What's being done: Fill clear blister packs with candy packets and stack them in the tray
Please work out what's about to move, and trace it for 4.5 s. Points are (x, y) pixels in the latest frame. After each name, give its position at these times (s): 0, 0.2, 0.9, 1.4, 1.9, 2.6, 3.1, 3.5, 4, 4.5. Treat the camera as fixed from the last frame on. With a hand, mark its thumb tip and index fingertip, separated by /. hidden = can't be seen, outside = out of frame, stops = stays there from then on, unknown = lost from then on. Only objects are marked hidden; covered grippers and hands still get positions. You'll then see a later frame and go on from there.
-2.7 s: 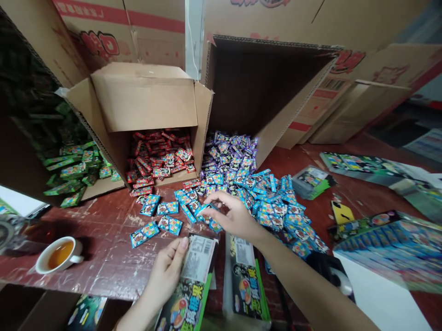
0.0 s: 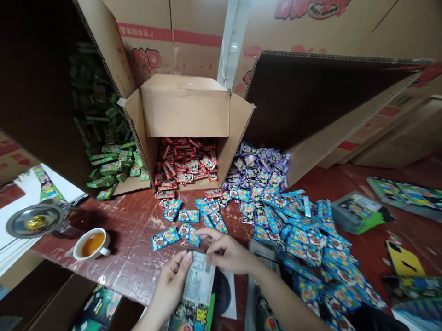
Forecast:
clear blister pack with printed card: (195, 296) (183, 287) (194, 296) (199, 308) (187, 289) (197, 278) (192, 307) (205, 316) (213, 322) (210, 326)
red candy packet: (213, 194) (209, 193) (226, 239) (216, 243) hidden hidden hidden hidden hidden hidden
green candy packet: hidden hidden hidden hidden hidden (142, 198) (205, 237) (207, 240) (219, 252) (217, 266)
left hand: (192, 252)/(197, 257) (182, 249)/(186, 251) (192, 246)/(195, 251) (203, 258)/(206, 258) (173, 239)/(182, 240) (134, 193)/(140, 190) (201, 256)/(202, 243) (213, 272)/(198, 246) (224, 282)/(203, 250) (217, 280)/(207, 262)
right hand: (205, 243)/(207, 249) (206, 198)/(206, 193) (222, 246)/(219, 225) (216, 242)/(210, 229) (195, 263)/(197, 261) (205, 251)/(209, 257) (212, 234)/(209, 229) (211, 238)/(210, 230) (220, 251)/(218, 244) (220, 272)/(215, 261)

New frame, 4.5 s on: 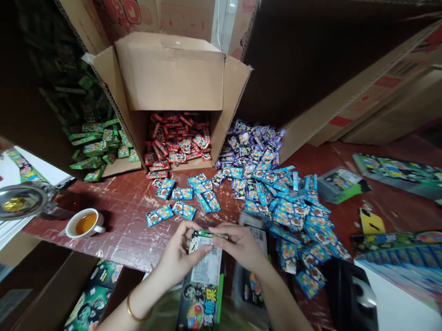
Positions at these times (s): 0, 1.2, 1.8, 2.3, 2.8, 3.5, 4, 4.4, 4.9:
clear blister pack with printed card: (202, 283) (207, 288) (208, 294) (158, 287) (156, 286) (165, 272) (174, 269) (202, 233) (207, 263)
left hand: (209, 246)/(199, 232) (210, 245)/(210, 242) (211, 250)/(206, 241) (185, 241)/(182, 237) (185, 241)/(184, 238) (203, 242)/(203, 222) (212, 249)/(211, 216) (164, 218)/(173, 197) (205, 240)/(185, 214)
right hand: (212, 240)/(207, 231) (219, 248)/(218, 246) (229, 255)/(226, 243) (209, 235)/(208, 233) (206, 233)/(197, 223) (202, 229)/(208, 207) (212, 231)/(215, 207) (235, 236)/(239, 224) (238, 247)/(256, 227)

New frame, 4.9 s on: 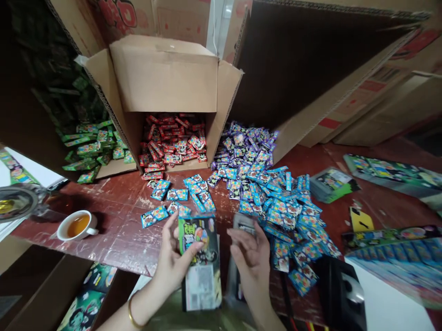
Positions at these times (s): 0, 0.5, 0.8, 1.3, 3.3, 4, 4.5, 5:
clear blister pack with printed card: (200, 262) (200, 279) (203, 284) (204, 288) (345, 276) outside outside outside
left hand: (198, 240)/(179, 214) (198, 237)/(191, 234) (203, 240)/(202, 239) (209, 248)/(203, 244) unknown
right hand: (230, 245)/(248, 225) (217, 241)/(234, 223) (215, 242)/(230, 220) (219, 242)/(221, 224) (371, 303)/(380, 287) outside outside outside

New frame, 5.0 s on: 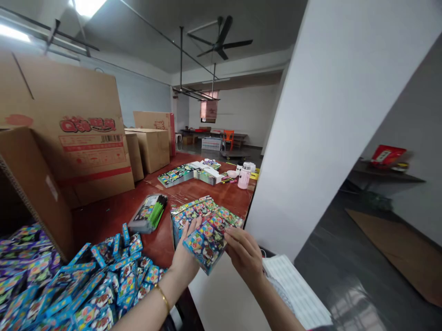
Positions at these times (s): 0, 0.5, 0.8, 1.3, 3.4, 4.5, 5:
clear blister pack with printed card: (213, 237) (200, 216) (198, 213) (197, 212) hidden hidden hidden
white display box of filled packs with printed lid: (197, 222) (197, 222) (197, 222) (197, 222) (197, 240) hidden hidden
left hand: (204, 248)/(216, 232) (201, 252)/(205, 237) (190, 234)/(186, 212) (192, 234)/(186, 208) (157, 250)/(184, 244) outside unknown
right hand: (229, 243)/(224, 236) (212, 221)/(205, 218) (206, 222)/(199, 220) (208, 219)/(200, 218) (185, 258)/(187, 257) unknown

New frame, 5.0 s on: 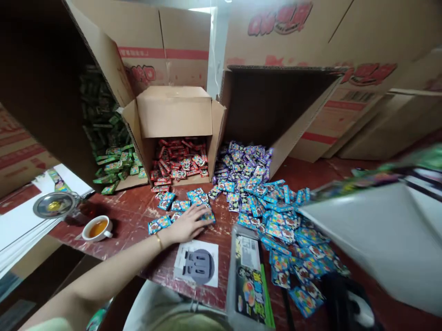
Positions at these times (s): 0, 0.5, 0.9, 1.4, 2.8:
white display box of filled packs with printed lid: hidden (202, 200) (208, 200) (217, 201) (212, 203)
bunch of loose blue candy packets: (181, 210) (167, 205) (159, 203) stops

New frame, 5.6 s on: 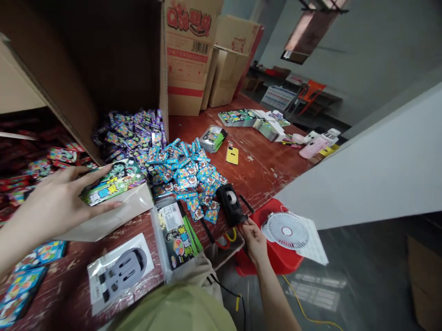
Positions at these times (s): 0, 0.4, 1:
white display box of filled packs with printed lid: hidden (106, 196) (79, 206)

